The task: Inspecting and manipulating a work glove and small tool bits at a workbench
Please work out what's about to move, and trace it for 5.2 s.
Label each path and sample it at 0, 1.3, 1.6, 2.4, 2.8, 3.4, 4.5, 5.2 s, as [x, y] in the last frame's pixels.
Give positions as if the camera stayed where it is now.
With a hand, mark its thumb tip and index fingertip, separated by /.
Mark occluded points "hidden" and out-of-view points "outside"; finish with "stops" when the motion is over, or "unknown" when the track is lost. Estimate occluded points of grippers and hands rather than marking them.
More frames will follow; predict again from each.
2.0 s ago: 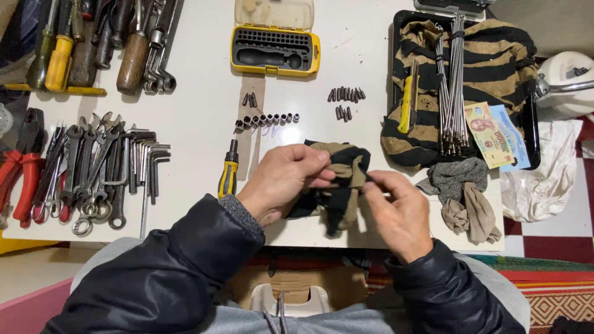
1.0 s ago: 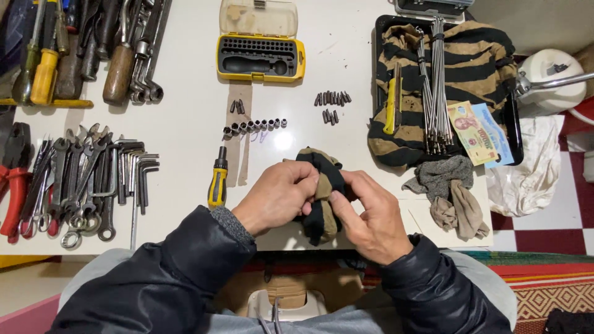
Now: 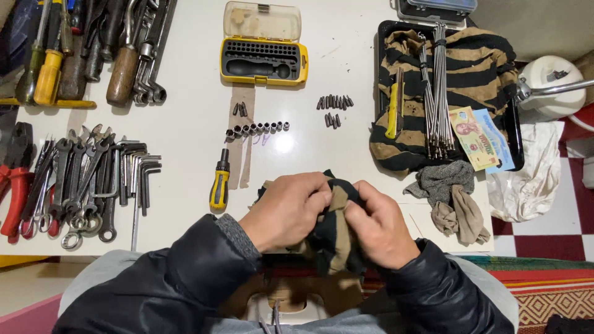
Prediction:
black and tan striped cloth: [334, 223] [347, 204] [332, 194] [341, 218] [338, 218] [337, 222] [338, 189] [344, 223]
left hand: [327, 191]/[326, 206] [328, 178]/[330, 186] [324, 180]/[327, 189] [332, 189]/[332, 197] [331, 185]/[327, 203] [328, 185]/[324, 202] [323, 167]/[319, 191] [333, 189]/[330, 195]
right hand: [349, 203]/[342, 205] [368, 183]/[359, 175] [348, 189]/[342, 183] [352, 194]/[347, 201] [351, 200]/[348, 203] [349, 199]/[344, 204] [365, 183]/[355, 172] [353, 196]/[338, 194]

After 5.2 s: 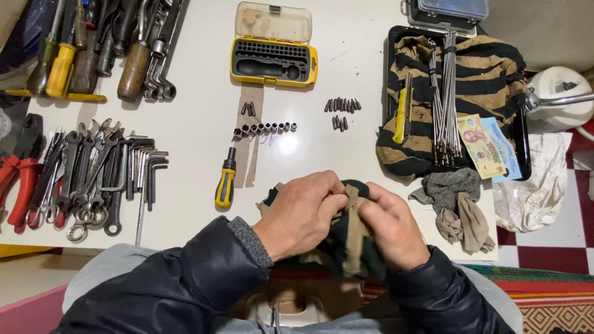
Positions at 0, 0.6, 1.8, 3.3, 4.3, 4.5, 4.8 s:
black and tan striped cloth: [351, 227] [337, 210] [340, 212] [353, 206] [355, 206] [339, 218] [354, 209]
left hand: [342, 193]/[338, 200] [337, 173]/[327, 199] [333, 181]/[337, 180] [343, 197]/[346, 192] [342, 190]/[347, 184] [338, 187]/[344, 184] [339, 185]/[345, 182]
right hand: [360, 201]/[346, 198] [346, 200]/[343, 192] [346, 199]/[343, 194] [365, 188]/[362, 171] [373, 180]/[369, 175] [352, 193]/[350, 187] [374, 188]/[372, 183]

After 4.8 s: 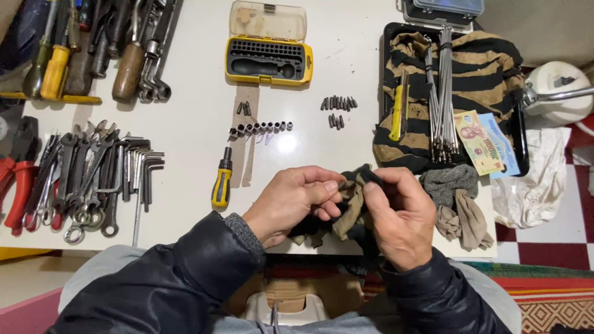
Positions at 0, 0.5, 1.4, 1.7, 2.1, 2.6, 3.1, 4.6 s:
black and tan striped cloth: [351, 208] [349, 211] [328, 277] [323, 285] [320, 292] [342, 280] [341, 273] [349, 254]
small metal screwdriver bit: [342, 185] [342, 186] [337, 227] hidden hidden hidden hidden hidden
left hand: [336, 184]/[342, 181] [336, 184]/[344, 183] [332, 226]/[343, 217] [332, 245]/[339, 230] [331, 271]/[335, 252] [347, 261]/[351, 250] [346, 253]/[353, 240] [345, 240]/[346, 227]
right hand: [370, 186]/[368, 181] [369, 185]/[364, 176] [355, 237]/[350, 228] [351, 244]/[343, 234] [345, 254]/[337, 250] [353, 239]/[350, 229] [355, 233]/[350, 224] [357, 234]/[350, 226]

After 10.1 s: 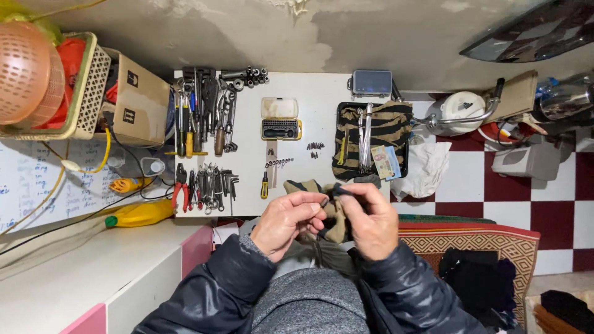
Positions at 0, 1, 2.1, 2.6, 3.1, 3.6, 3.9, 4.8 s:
black and tan striped cloth: [334, 221] [332, 234] [328, 217] [326, 221] [323, 214] [322, 216] [331, 210] [337, 212]
right hand: [342, 200]/[337, 191] [338, 208]/[336, 203] [339, 203]/[338, 187] [331, 202]/[331, 193] [329, 199]/[328, 188] [330, 197]/[328, 190] [338, 194]/[338, 184] [344, 191]/[344, 177]

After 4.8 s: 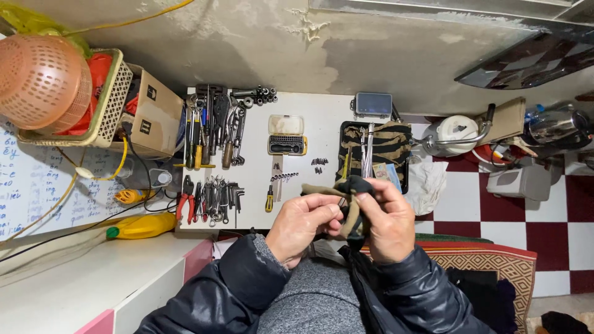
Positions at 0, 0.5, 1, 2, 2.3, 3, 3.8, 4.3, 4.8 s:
black and tan striped cloth: [351, 213] [351, 216] [345, 221] [334, 219] [337, 218] [344, 236] [338, 220] [347, 230] [331, 215]
left hand: [338, 208]/[344, 200] [337, 209]/[344, 203] [340, 207]/[347, 208] [332, 213]/[334, 220] [332, 216]/[335, 217] [338, 223]/[336, 228] [337, 219]/[335, 227] [336, 216]/[338, 219] [312, 227]/[314, 235]
right hand: [358, 194]/[357, 181] [352, 198]/[348, 190] [349, 204]/[346, 206] [345, 211]/[336, 204] [345, 214]/[340, 205] [351, 214]/[354, 229] [349, 221]/[342, 208] [361, 205]/[357, 204] [352, 213]/[348, 211]

